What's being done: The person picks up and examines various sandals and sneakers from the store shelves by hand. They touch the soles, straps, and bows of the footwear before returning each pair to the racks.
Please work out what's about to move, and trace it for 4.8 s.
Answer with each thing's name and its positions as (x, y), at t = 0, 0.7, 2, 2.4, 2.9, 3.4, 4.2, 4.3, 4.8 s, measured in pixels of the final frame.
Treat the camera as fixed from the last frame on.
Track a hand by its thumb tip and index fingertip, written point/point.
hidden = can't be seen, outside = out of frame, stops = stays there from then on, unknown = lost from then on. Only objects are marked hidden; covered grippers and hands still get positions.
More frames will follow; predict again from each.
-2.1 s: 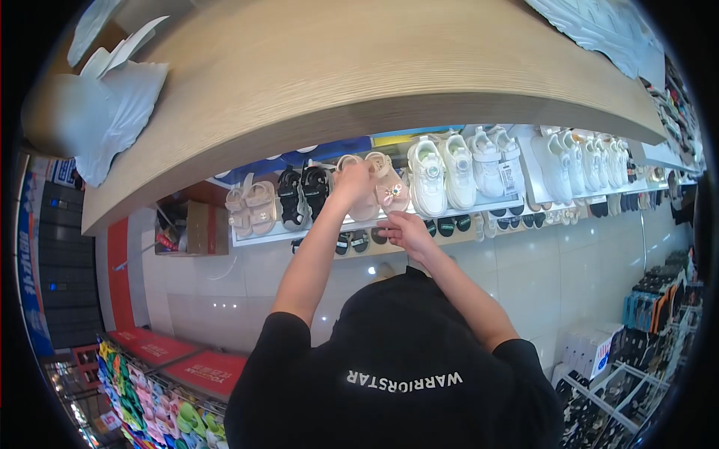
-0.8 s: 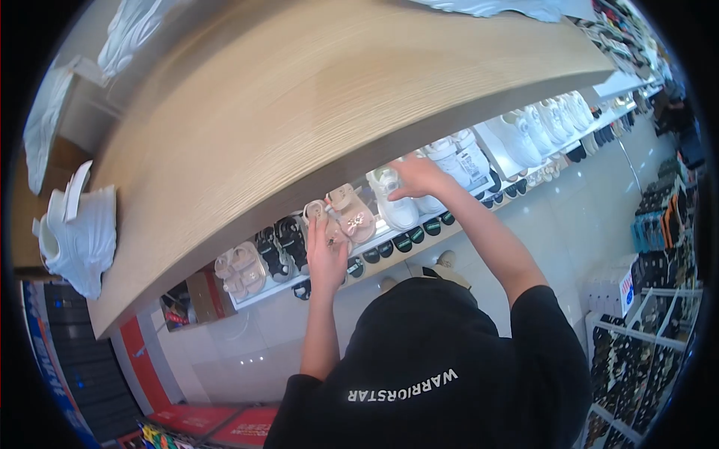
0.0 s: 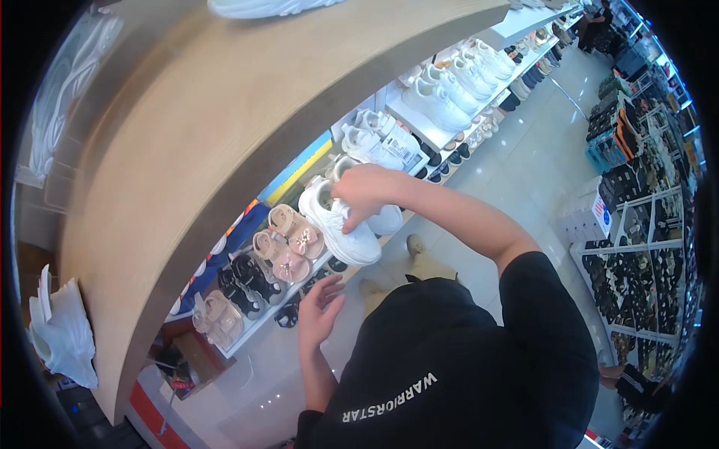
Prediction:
white dial sneakers with orange-edged tag: (351, 216) (481, 193) (574, 99) (556, 72) (555, 55) (527, 58) (511, 61) stops
black sandals with orange charm: hidden hidden (535, 41) (520, 45) (537, 43) (550, 47) (555, 62) stops
left hand: (344, 299)/(336, 277) (492, 220)/(477, 193) (546, 66)/(541, 57) (516, 46)/(507, 38) (524, 39)/(518, 38) (546, 52)/(543, 53) (552, 67)/(546, 68) (550, 69)/(545, 70) (556, 74)/(551, 79)
right hand: (353, 233)/(351, 206) (516, 213)/(513, 189) (588, 94)/(587, 95) (572, 66)/(568, 66) (569, 44)/(558, 41) (535, 36)/(529, 38) (516, 46)/(506, 40) (518, 47)/(509, 45) (526, 44)/(516, 39)

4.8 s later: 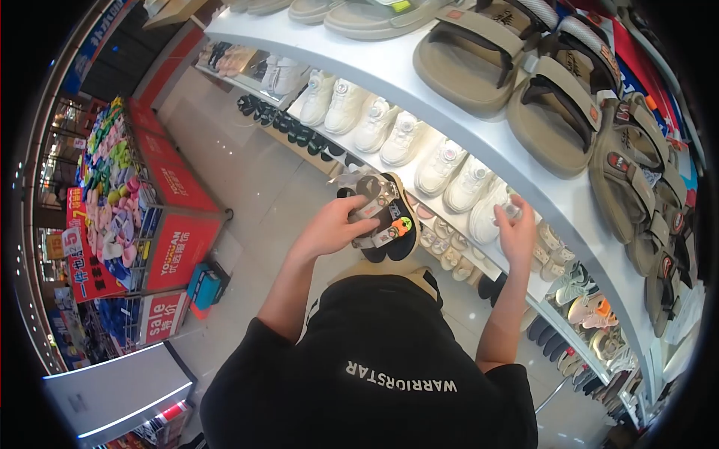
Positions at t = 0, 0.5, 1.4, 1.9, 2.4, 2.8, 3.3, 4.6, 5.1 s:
white dial sneakers with orange-edged tag: (494, 216) (509, 220) stops
black sandals with orange charm: (380, 214) (311, 201) (230, 130) (239, 75) (256, 67) stops
white velcro sneakers: (283, 75) (283, 75) (283, 75) (283, 75) (283, 75) (283, 75) (281, 69) (224, 152) (282, 247)
left hand: (374, 221)/(367, 214) (300, 209)/(304, 198) (223, 127)/(222, 122) (232, 72)/(237, 67) (250, 63)/(256, 56) (243, 65)/(249, 50) (222, 91)/(232, 85) (212, 132)/(238, 139) (289, 227)/(305, 231)
right hand: (495, 212)/(507, 198) (318, 230)/(316, 224) (232, 146)/(233, 147) (237, 87)/(234, 90) (249, 79)/(248, 83) (251, 78)/(248, 85) (266, 70)/(280, 60) (227, 162)/(238, 161) (282, 263)/(293, 260)

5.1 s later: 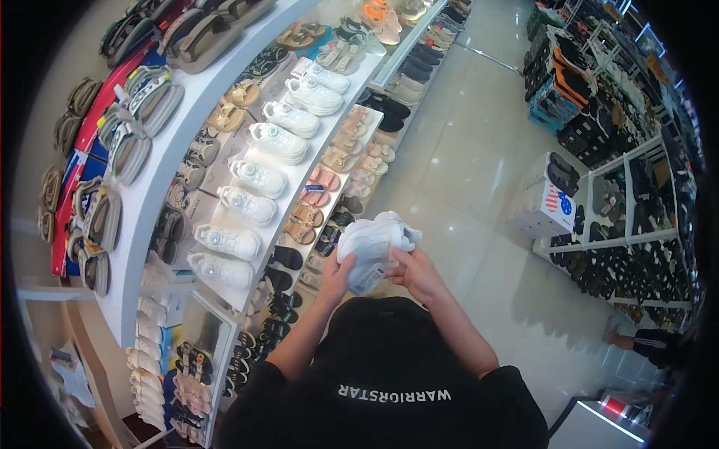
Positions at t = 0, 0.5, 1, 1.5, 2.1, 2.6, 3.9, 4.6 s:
white velcro sneakers: (374, 250) (416, 100) (400, 36) (398, 16) (349, 51) (345, 54) (331, 51) (331, 51)
cream strap sandals: (339, 55) (339, 55) (347, 50) (366, 42) (387, 89) hidden (339, 292) (222, 336)
left hand: (352, 255)/(356, 244) (390, 102)/(394, 97) (347, 46)/(329, 39) (358, 30)/(347, 32) (380, 75)/(371, 75) unknown
right hand: (393, 249)/(390, 247) (437, 96)/(430, 103) (414, 34)/(411, 40) (402, 14)/(402, 20) (334, 57)/(326, 55) (336, 53)/(328, 48) (337, 267)/(337, 281) (229, 334)/(237, 339)

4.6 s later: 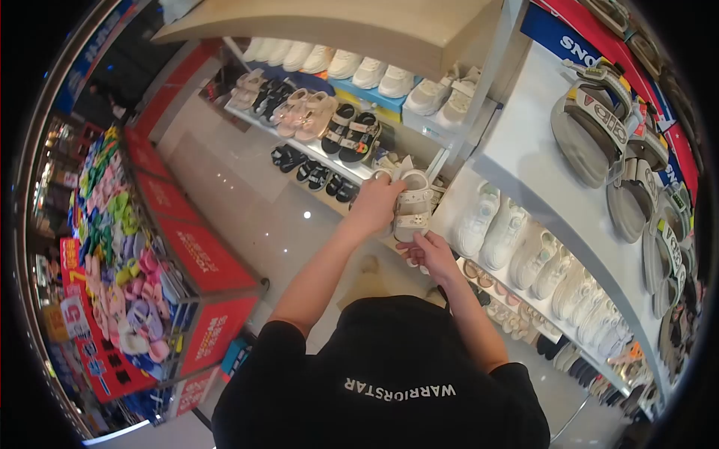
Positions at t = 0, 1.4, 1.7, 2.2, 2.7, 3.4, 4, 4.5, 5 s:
cream strap sandals: (402, 204) (406, 159) stops
grey sandals with yellow tabs: (612, 146) (612, 146) (612, 146) (613, 142) (481, 356) (490, 335) (504, 335) (497, 233) (496, 223)
white dial sneakers with pale green accents: (491, 228) (491, 228) (491, 228) (491, 228) (491, 228) (494, 228) (483, 228) (383, 267) (460, 272)
left hand: (389, 203)/(402, 191) (391, 172)/(392, 139) (413, 233)/(430, 220) (451, 271)/(465, 271) (438, 283)/(457, 267) (511, 229)/(515, 193) (486, 232)/(495, 214) (364, 295)/(387, 272) (440, 418)/(519, 393)
right hand: (415, 234)/(405, 237) (396, 236)/(401, 228) (615, 178)/(652, 158) (603, 160)/(622, 150) (475, 391)/(488, 384) (488, 346)/(492, 340) (494, 349)/(503, 346) (485, 249)/(498, 238) (472, 237)/(489, 226)

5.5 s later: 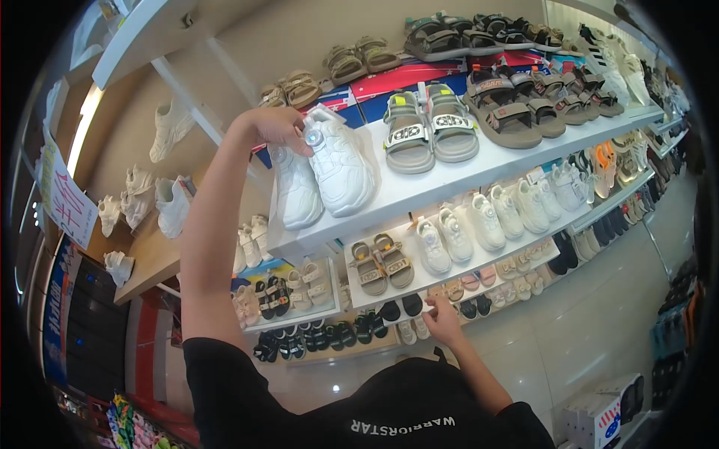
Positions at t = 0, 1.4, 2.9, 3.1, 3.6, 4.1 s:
grey sandals with neon green tabs: (429, 129) (424, 128) (538, 275) (533, 276) (511, 261) (442, 244)
white dial sneakers with light-up dial: (443, 240) (443, 240) (449, 241) (449, 240) (463, 287) (461, 155)
left hand: (304, 158)/(305, 138) (367, 222)/(349, 170) (459, 238)/(443, 220) (460, 234)/(446, 219) (457, 293)/(456, 276) (468, 151)/(452, 125)
right hand: (424, 315)/(428, 302) (427, 146)/(427, 127) (545, 284)/(549, 275) (543, 287)/(545, 278) (528, 268)/(526, 259) (446, 263)/(446, 249)

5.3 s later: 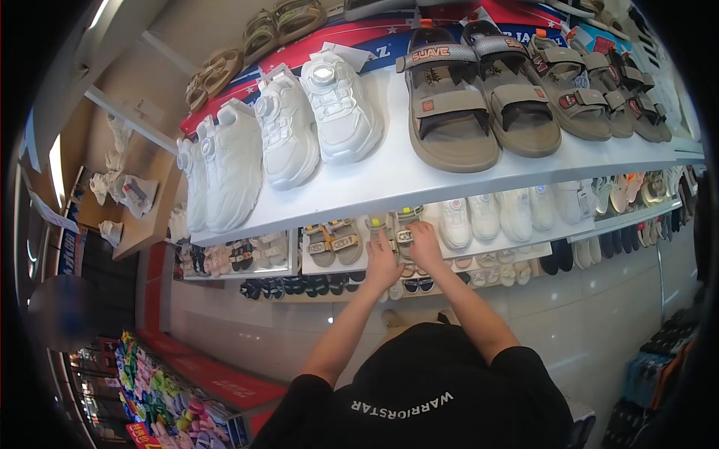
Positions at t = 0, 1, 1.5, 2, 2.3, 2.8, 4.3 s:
brown Suave sandals: (477, 99) (468, 92) (480, 117) (509, 307) (531, 298) (555, 265) (461, 226)
white dial sneakers with yellow tag: (470, 220) (470, 220) (470, 220) (470, 220) (470, 220) (475, 216) (445, 266)
left hand: (399, 263)/(379, 230) (405, 327)/(419, 298) (405, 360)/(413, 336) (426, 348)/(435, 326) (464, 252)/(463, 227) (481, 202)/(473, 181) (490, 327)/(470, 258)
right hand: (414, 243)/(408, 227) (473, 127)/(482, 92) (475, 157)/(483, 138) (545, 324)/(526, 324) (565, 306)/(547, 322) (566, 284)/(569, 277) (462, 231)/(464, 224)

